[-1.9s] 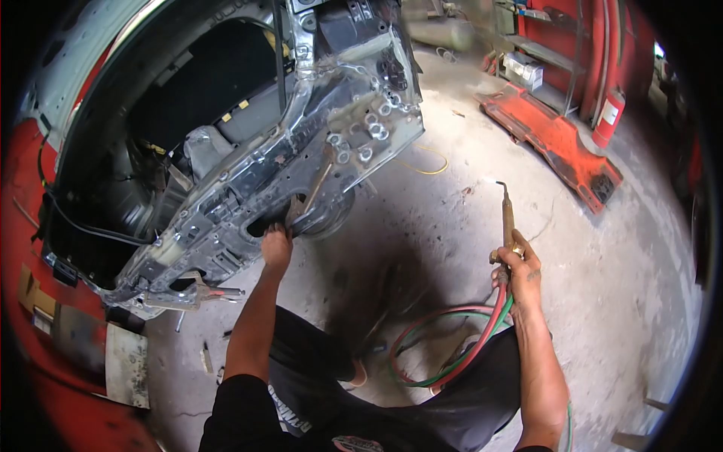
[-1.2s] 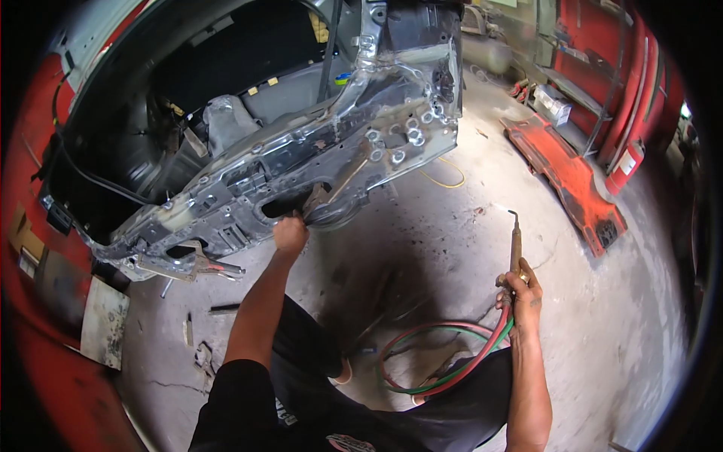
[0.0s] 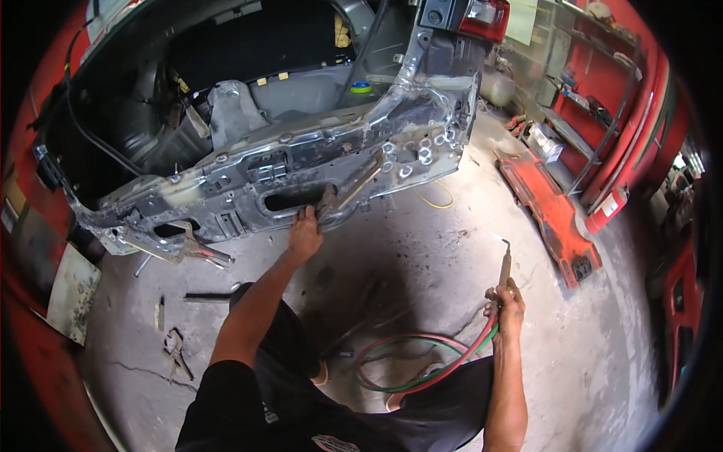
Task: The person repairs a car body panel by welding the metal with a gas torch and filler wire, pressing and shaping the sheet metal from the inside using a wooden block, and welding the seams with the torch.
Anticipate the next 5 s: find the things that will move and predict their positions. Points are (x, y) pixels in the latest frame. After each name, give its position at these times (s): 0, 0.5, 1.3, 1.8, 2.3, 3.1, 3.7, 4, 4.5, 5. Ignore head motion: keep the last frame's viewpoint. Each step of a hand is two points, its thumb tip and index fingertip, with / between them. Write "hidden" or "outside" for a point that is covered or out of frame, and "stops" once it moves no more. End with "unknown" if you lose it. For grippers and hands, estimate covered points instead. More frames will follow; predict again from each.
brass gas welding torch with red and green hoses: (505, 271) (505, 272) (503, 267) (501, 268) (503, 269) (503, 268) (499, 268) (497, 269) (482, 265) (464, 255)
rusty locking C-clamp pliers: (330, 203) (309, 209) (302, 214) stops
wooden-handled wire brush: (366, 298) (366, 298) (366, 298) (366, 298) (366, 298) (366, 298) (366, 298) (366, 298) (366, 298) (342, 296)
left hand: (314, 227)/(311, 211) (294, 231)/(289, 212) (281, 238)/(279, 215) (278, 238)/(284, 211) (277, 244)/(287, 213) (280, 232)/(277, 220) (279, 225)/(277, 218) (301, 226)/(292, 210) (364, 322)/(362, 315) (350, 314)/(346, 299)
right hand: (500, 288)/(508, 279) (500, 288)/(508, 278) (498, 285)/(505, 275) (496, 286)/(504, 275) (498, 287)/(504, 277) (497, 288)/(504, 277) (495, 284)/(501, 275) (494, 285)/(501, 276) (481, 288)/(488, 277) (464, 279)/(472, 271)

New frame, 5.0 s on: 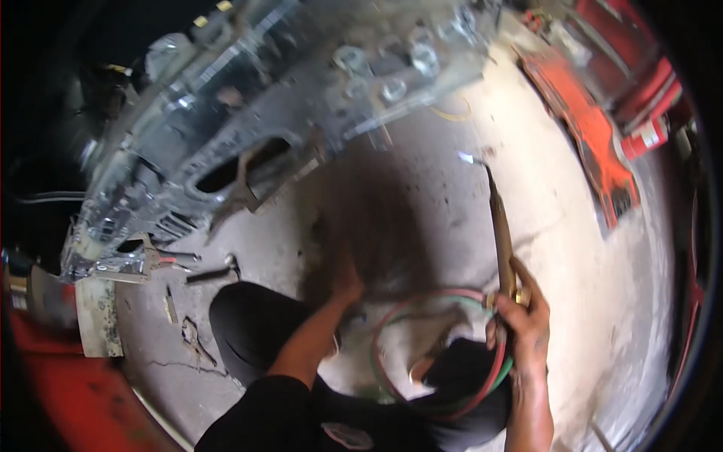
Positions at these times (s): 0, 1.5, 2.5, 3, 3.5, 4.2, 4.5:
brass gas welding torch with red and green hoses: (503, 243) (480, 261) hidden hidden (536, 331) (525, 284) (535, 276)
wooden-handled wire brush: (342, 254) hidden hidden hidden outside (121, 214) (198, 10)
left hand: (356, 273)/(349, 256) (361, 296)/(362, 288) (325, 444)/(329, 444) outside outside (114, 355)/(144, 328) (176, 67)/(202, 40)
right hand: (501, 300)/(512, 265) (462, 272)/(484, 250) (463, 358)/(491, 343) (474, 355)/(508, 337) (506, 324)/(536, 300) (519, 355)/(545, 322) (513, 342)/(551, 310)

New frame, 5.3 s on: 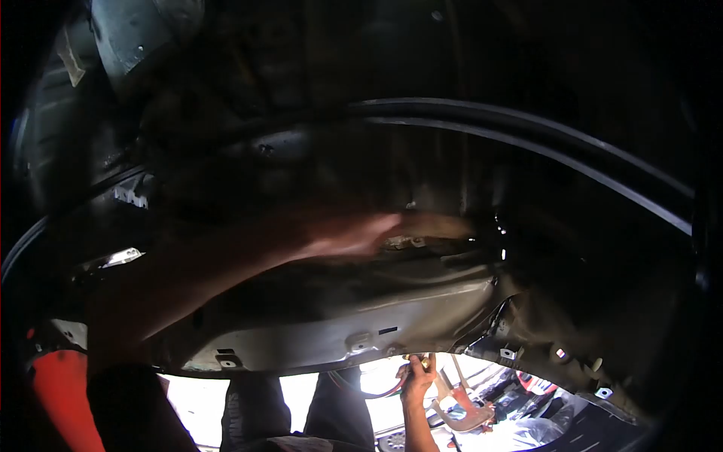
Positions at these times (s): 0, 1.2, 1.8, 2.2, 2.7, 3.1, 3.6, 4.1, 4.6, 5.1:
brass gas welding torch with red and green hoses: (423, 358) (414, 359) (413, 361) (410, 362) (411, 366) hidden hidden hidden (404, 356) (423, 325)
wooden-handled wire brush: (412, 225) (360, 231) (330, 227) (347, 232) (301, 220) (314, 229) (275, 214) (315, 225) (159, 201) (336, 389)
left hand: (367, 222)/(367, 232) (300, 238)/(322, 222) (282, 238)/(310, 219) (287, 244)/(316, 217) (261, 231)/(275, 221) (267, 242)/(301, 223) (232, 225)/(260, 212) (278, 234)/(303, 215) (133, 307)/(111, 251) (337, 415)/(333, 403)
right hand: (412, 358)/(421, 348) (410, 355)/(418, 345) (409, 357)/(413, 351) (404, 356)/(407, 351) (406, 358)/(405, 355) (409, 362)/(410, 359) (413, 365)/(413, 362) (413, 366)/(414, 364) (394, 358)/(402, 350) (412, 351)/(429, 332)

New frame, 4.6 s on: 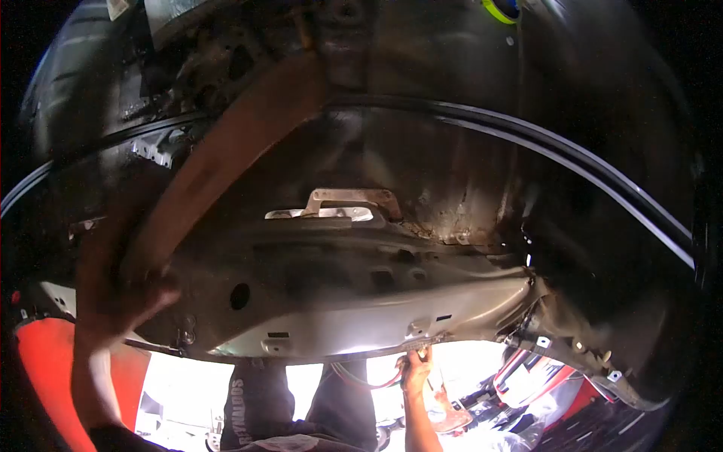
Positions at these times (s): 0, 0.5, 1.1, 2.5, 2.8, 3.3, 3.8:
brass gas welding torch with red and green hoses: (420, 349) (438, 320) (446, 321) (439, 301) (423, 328) (414, 348) (399, 379)
wooden-handled wire brush: (232, 153) (347, 379) (369, 391) (302, 201) stops
small green container used as a seat: hidden hidden (325, 355) (318, 303) (290, 306) (281, 303) hidden
left hand: (171, 280)/(148, 207) (344, 406)/(339, 393) (351, 419)/(351, 407) (318, 330)/(320, 325) (289, 328)/(290, 326) (282, 328)/(284, 326) (291, 331)/(296, 322)
right hand: (411, 350)/(417, 343) (426, 345)/(441, 328) (435, 343)/(445, 328) (437, 311)/(443, 303) (421, 327)/(427, 321) (397, 363)/(408, 357) (382, 385)/(400, 375)

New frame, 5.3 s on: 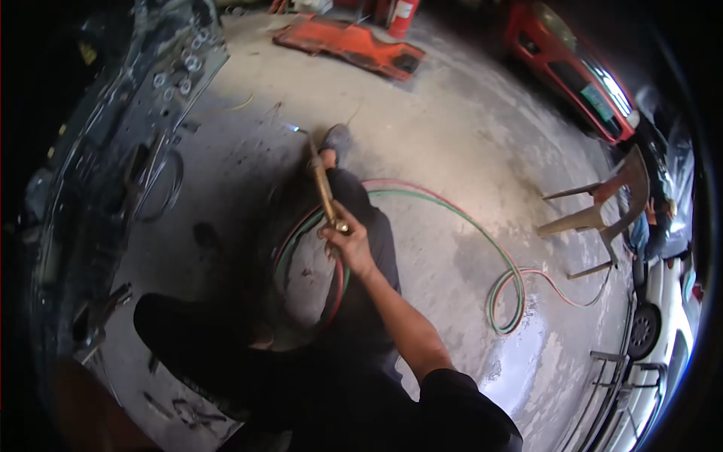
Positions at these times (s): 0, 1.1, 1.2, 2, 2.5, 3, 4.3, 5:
brass gas welding torch with red and green hoses: (324, 192) (300, 175) (297, 174) (313, 171) (303, 166) (308, 173) (277, 190) (301, 183)
coil of filler wire: (273, 201) (273, 201) (273, 201) (273, 201) (243, 206) (183, 214) (174, 217) (259, 256)
left hand: (262, 406)/(277, 377) (282, 277)/(280, 273) (270, 268)/(269, 267) (277, 216)/(276, 216) (246, 206)/(247, 204) (184, 207)/(186, 199) (176, 200)/(178, 197) (252, 232)/(245, 213)
right hand: (324, 233)/(332, 203) (308, 214)/(313, 189) (302, 212)/(307, 187) (317, 205)/(323, 186) (312, 207)/(316, 184) (311, 216)/(317, 188) (285, 239)/(287, 209) (303, 228)/(308, 203)

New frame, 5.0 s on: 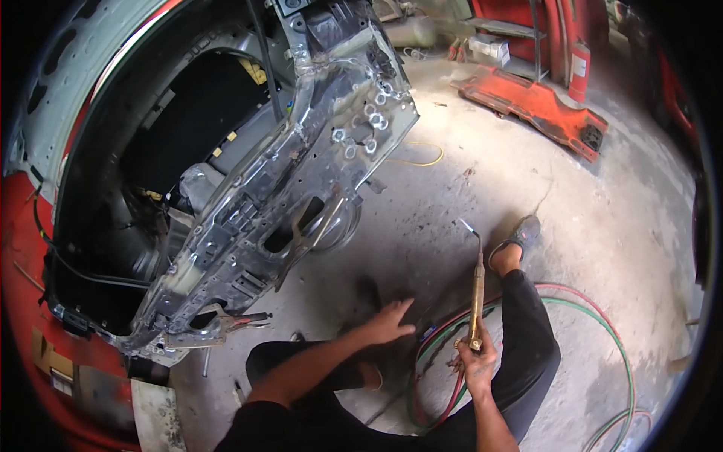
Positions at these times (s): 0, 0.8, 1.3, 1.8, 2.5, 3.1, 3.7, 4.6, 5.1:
brass gas welding torch with red and green hoses: (478, 296) (479, 289) (477, 291) (471, 292) (468, 297) (408, 277) (366, 260) (351, 243) (351, 243)
coil of filler wire: (416, 337) (416, 337) (416, 337) (416, 337) (411, 332) (405, 335) (345, 309) (337, 312) (337, 313)
left hand: (411, 322)/(411, 300) (298, 127)/(303, 142) (303, 126)/(308, 143) (265, 80)/(274, 87) (425, 340)/(419, 337) (406, 335)/(409, 333) (346, 276)/(356, 267) (352, 268)/(356, 261) (353, 270)/(356, 259)
right hand: (463, 347)/(478, 319) (467, 335)/(481, 310) (467, 334)/(480, 311) (461, 339)/(474, 312) (460, 341)/(473, 314) (411, 349)/(421, 310) (360, 326)/(373, 289) (349, 308)/(362, 274) (351, 305)/(363, 274)

